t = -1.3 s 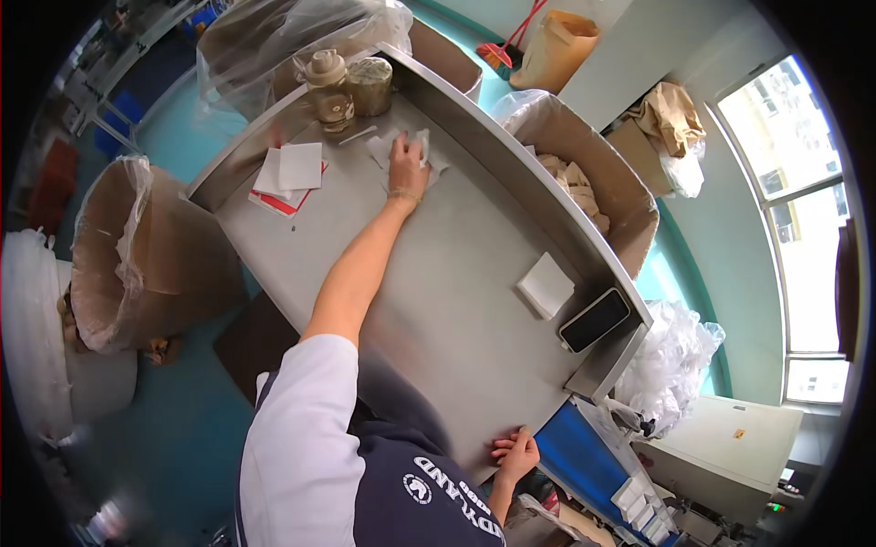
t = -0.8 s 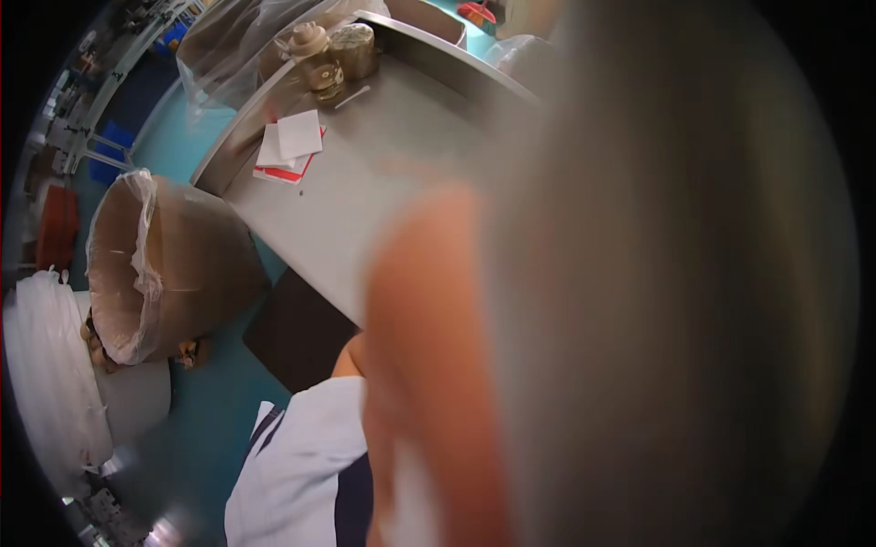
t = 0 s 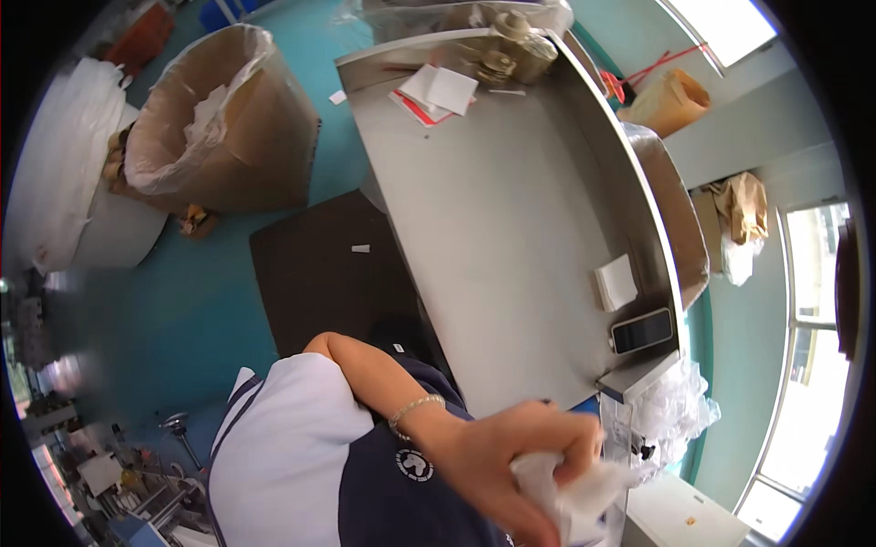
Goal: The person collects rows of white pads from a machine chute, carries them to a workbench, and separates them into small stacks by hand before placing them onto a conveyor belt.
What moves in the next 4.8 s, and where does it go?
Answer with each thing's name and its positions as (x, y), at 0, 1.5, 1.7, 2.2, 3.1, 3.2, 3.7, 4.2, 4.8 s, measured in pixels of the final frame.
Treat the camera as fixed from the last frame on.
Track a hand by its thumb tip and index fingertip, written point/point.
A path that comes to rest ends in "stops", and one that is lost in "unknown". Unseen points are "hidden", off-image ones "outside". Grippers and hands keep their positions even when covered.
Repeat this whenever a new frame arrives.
tape-wrapped cylindrical weight: hidden (426, 519) (426, 519) outside outside stops
left hand: (549, 532)/(553, 483) (538, 469)/(544, 480) (438, 520)/(450, 544) outside outside/(418, 540) outside/(415, 539) outside/(414, 535) (433, 536)/(456, 528) (507, 497)/(544, 484)
right hand: (553, 402)/(537, 409) (472, 461)/(470, 459) (410, 536)/(408, 537) outside (226, 545)/(216, 544) (226, 542)/(216, 540) (227, 546)/(220, 542) outside outside

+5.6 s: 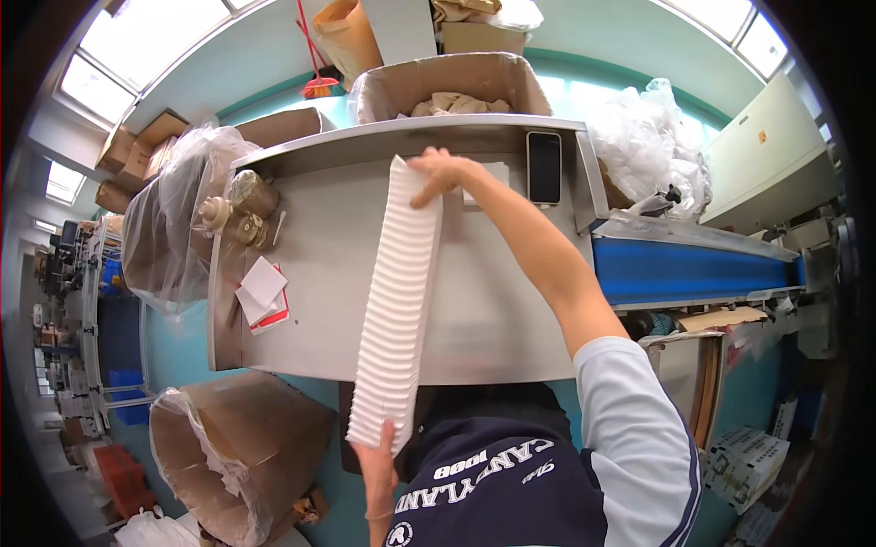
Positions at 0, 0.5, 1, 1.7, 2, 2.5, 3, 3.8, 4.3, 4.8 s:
tape-wrapped cylindrical weight: (687, 456) (687, 456) (674, 476) outside outside hidden hidden hidden hidden hidden
long row of white pads: (398, 304) (417, 270) (429, 276) (425, 269) (429, 277) (429, 287) (428, 274) (447, 313) (456, 309) (464, 307)
left hand: (391, 425)/(365, 414) (417, 383)/(414, 376) (412, 331)/(410, 333) (402, 349)/(392, 307) (409, 348)/(408, 324) (383, 345)/(388, 348) (440, 152)/(414, 135) (290, 297)/(261, 312) (307, 292)/(267, 292) (314, 292)/(273, 293)
right hand: (416, 215)/(416, 172) (632, 314)/(638, 309) (657, 450)/(683, 451) outside (600, 503)/(612, 504) (455, 384)/(459, 374) (466, 380)/(470, 382) (581, 284)/(578, 288) (577, 281)/(574, 285) (581, 288)/(575, 290)

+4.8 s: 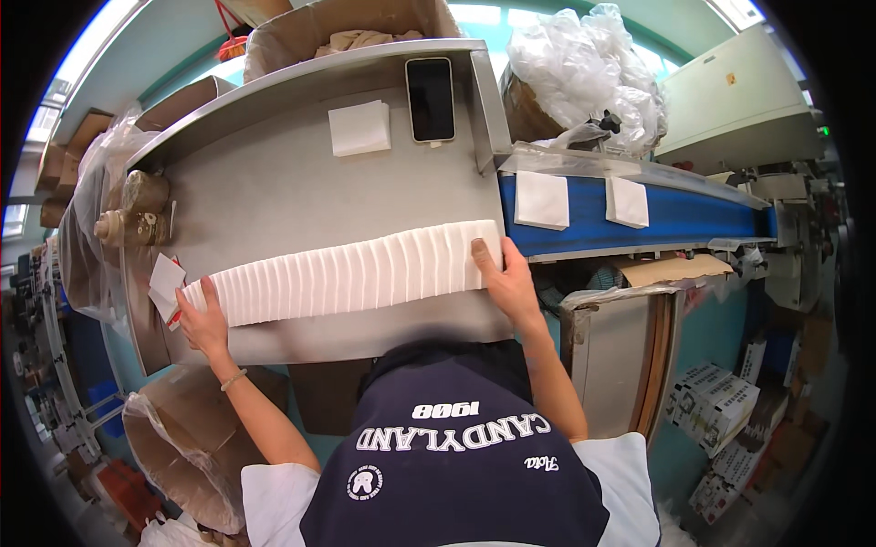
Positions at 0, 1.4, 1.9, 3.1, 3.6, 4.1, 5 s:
long row of white pads: (349, 275) (354, 268) (352, 269) (355, 268) (355, 267) (356, 267) (369, 262)
small white pad stack: hidden (503, 255) (715, 210) (715, 210) (715, 210) hidden hidden
small white pad stack: hidden hidden (490, 250) (678, 202) (678, 202) (678, 202) hidden
small white pad stack: hidden hidden hidden (513, 224) (723, 209) stops
small white pad stack: hidden hidden hidden hidden (500, 233) (707, 206) (707, 206)
small white pad stack: hidden hidden hidden hidden hidden (482, 261) (666, 198)
left hand: (207, 281)/(177, 289) (224, 277)/(192, 284) (229, 275)/(194, 282) (245, 262)/(207, 267) (252, 261)/(213, 266) (259, 261)/(218, 264) (274, 261)/(233, 256)
right hand: (486, 240)/(485, 240) (504, 255)/(493, 258) (495, 255)/(486, 253) (513, 239)/(505, 238) (505, 247)/(498, 247) (496, 256)/(486, 257) (474, 238)/(477, 238)

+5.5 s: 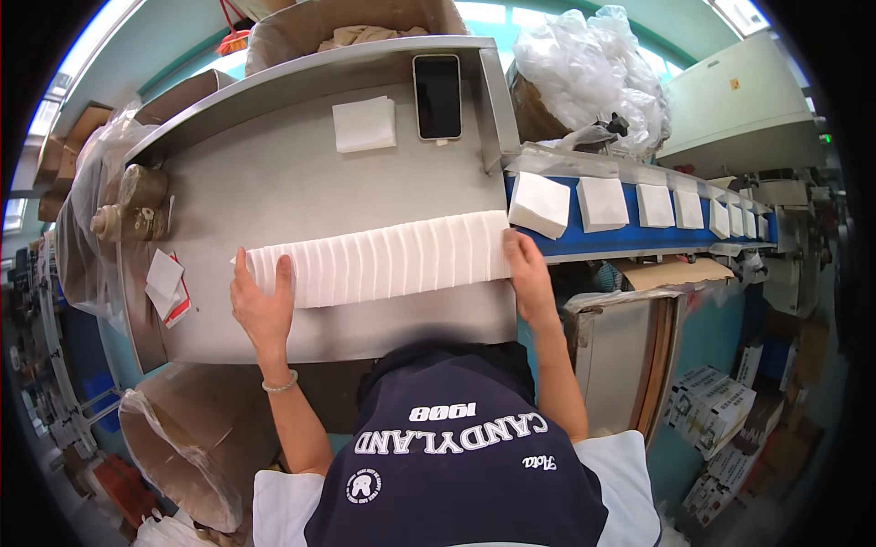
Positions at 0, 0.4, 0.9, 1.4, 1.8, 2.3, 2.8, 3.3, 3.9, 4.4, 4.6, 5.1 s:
long row of white pads: (376, 261) (367, 262) (371, 262) (376, 259) (386, 255) (383, 253) (395, 250) (384, 255) stops
small white pad stack: hidden (512, 236) (687, 207) (687, 207) (687, 207) (687, 207) (687, 207) (687, 207) (687, 207) hidden hidden hidden
small white pad stack: hidden hidden (490, 261) (650, 205) (650, 205) (650, 205) (650, 205) (650, 205) (650, 205) (650, 205) (650, 205) hidden
small white pad stack: hidden hidden hidden (482, 252) (612, 199) stops
small white pad stack: hidden hidden hidden hidden hidden (503, 253) (554, 200) stops
small white pad stack: hidden hidden hidden hidden hidden hidden hidden (513, 228) (651, 204) stops
small white pad stack: hidden hidden hidden hidden hidden hidden hidden hidden (489, 258) (492, 256) (508, 238) (710, 205)
left hand: (284, 258)/(239, 249) (285, 258)/(240, 250) (293, 258)/(245, 248) (309, 263)/(255, 245) (294, 256)/(254, 241) (298, 255)/(272, 242) (332, 250)/(272, 225) (334, 251)/(274, 227) (340, 252)/(278, 229) (341, 251)/(280, 229) (344, 252)/(282, 230) (351, 256)/(289, 233)
right hand: (508, 234)/(499, 236) (512, 245)/(503, 245) (495, 249)/(481, 250) (485, 241)/(478, 240) (503, 231)/(494, 233) (494, 254)/(482, 259) (503, 229)/(494, 231) (513, 242)/(503, 239) (483, 254)/(474, 257) (489, 249)/(477, 251) (510, 247)/(502, 245) (481, 257)/(473, 257)

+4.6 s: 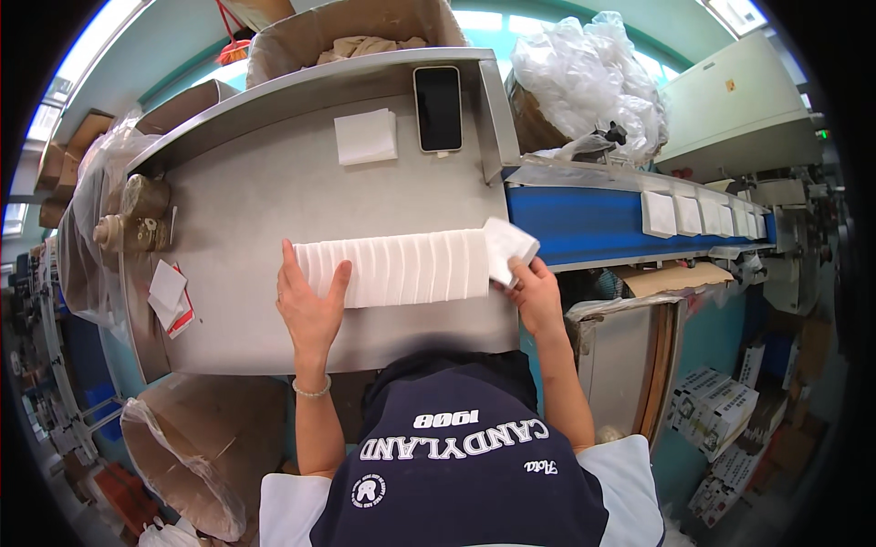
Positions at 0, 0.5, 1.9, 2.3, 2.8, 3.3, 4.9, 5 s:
long row of white pads: (391, 268) (391, 271) (396, 273) (408, 271) (414, 269) (409, 274) (417, 268) (418, 266)
small white pad stack: (509, 250) (706, 213) (706, 213) (706, 213) (706, 213) hidden hidden hidden
small white pad stack: hidden (488, 270) (700, 219) (700, 219) (700, 219) (700, 219) hidden hidden
small white pad stack: hidden hidden (489, 275) (562, 217) (562, 217) (562, 217) hidden hidden
small white pad stack: hidden hidden hidden hidden (530, 222) (761, 243) stops
small white pad stack: hidden hidden hidden hidden hidden (482, 279) (684, 229) (684, 229)
left hand: (347, 265)/(286, 243) (355, 269)/(293, 247) (374, 274)/(310, 244) (386, 278)/(327, 240) (391, 281)/(329, 241) (390, 282)/(328, 243) (441, 286)/(385, 238) (438, 284)/(384, 239)
right hand: (511, 258)/(503, 255) (483, 268)/(475, 268) (481, 276)/(472, 278) (468, 258)/(466, 256) (514, 245)/(496, 248) (476, 275)/(465, 285) (471, 254)/(459, 252) (477, 264)/(462, 262)

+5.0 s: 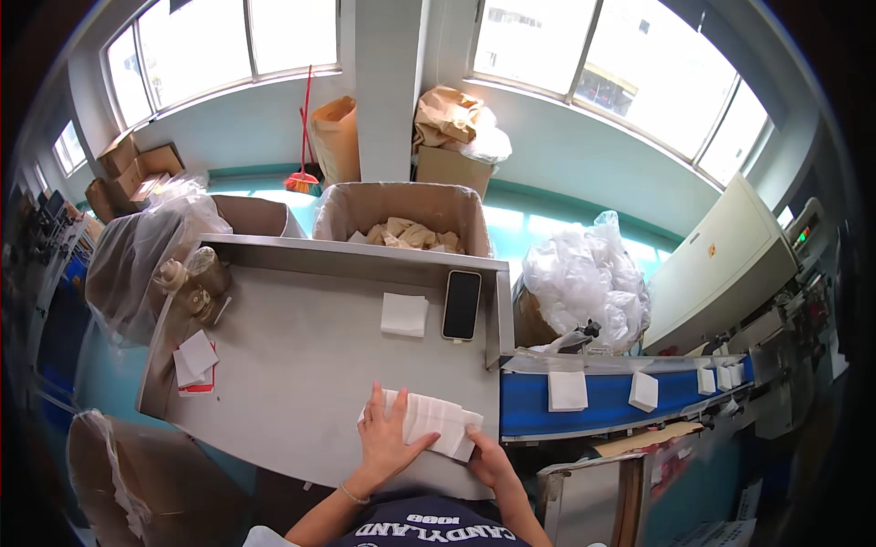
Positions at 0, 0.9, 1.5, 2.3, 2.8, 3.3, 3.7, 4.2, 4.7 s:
long row of white pads: (422, 421) (420, 418) (414, 412) (431, 420) (436, 417) (446, 423) (453, 423) (450, 421) (433, 410)
small white pad stack: (468, 435) (605, 388) (605, 388) (605, 388) hidden hidden hidden hidden hidden
small white pad stack: hidden (473, 437) (501, 404) (663, 380) (663, 380) (663, 380) (663, 380) hidden hidden
small white pad stack: hidden hidden hidden hidden hidden hidden (523, 395) (579, 395) (579, 395)
small white pad stack: hidden hidden hidden hidden hidden hidden hidden (510, 402) (532, 390)
left hand: (436, 436)/(402, 392) (448, 438)/(425, 393) (437, 435)/(418, 390) (440, 436)/(426, 394) (445, 436)/(407, 393) (456, 439)/(425, 400) (451, 437)/(427, 404) (453, 434)/(435, 405) (430, 420)/(429, 407)
right hand: (469, 429)/(456, 427) (468, 431)/(464, 429) (451, 425)/(447, 423) (454, 421)/(445, 418) (463, 417)/(456, 417) (464, 418)/(460, 417) (494, 418)/(483, 420) stops

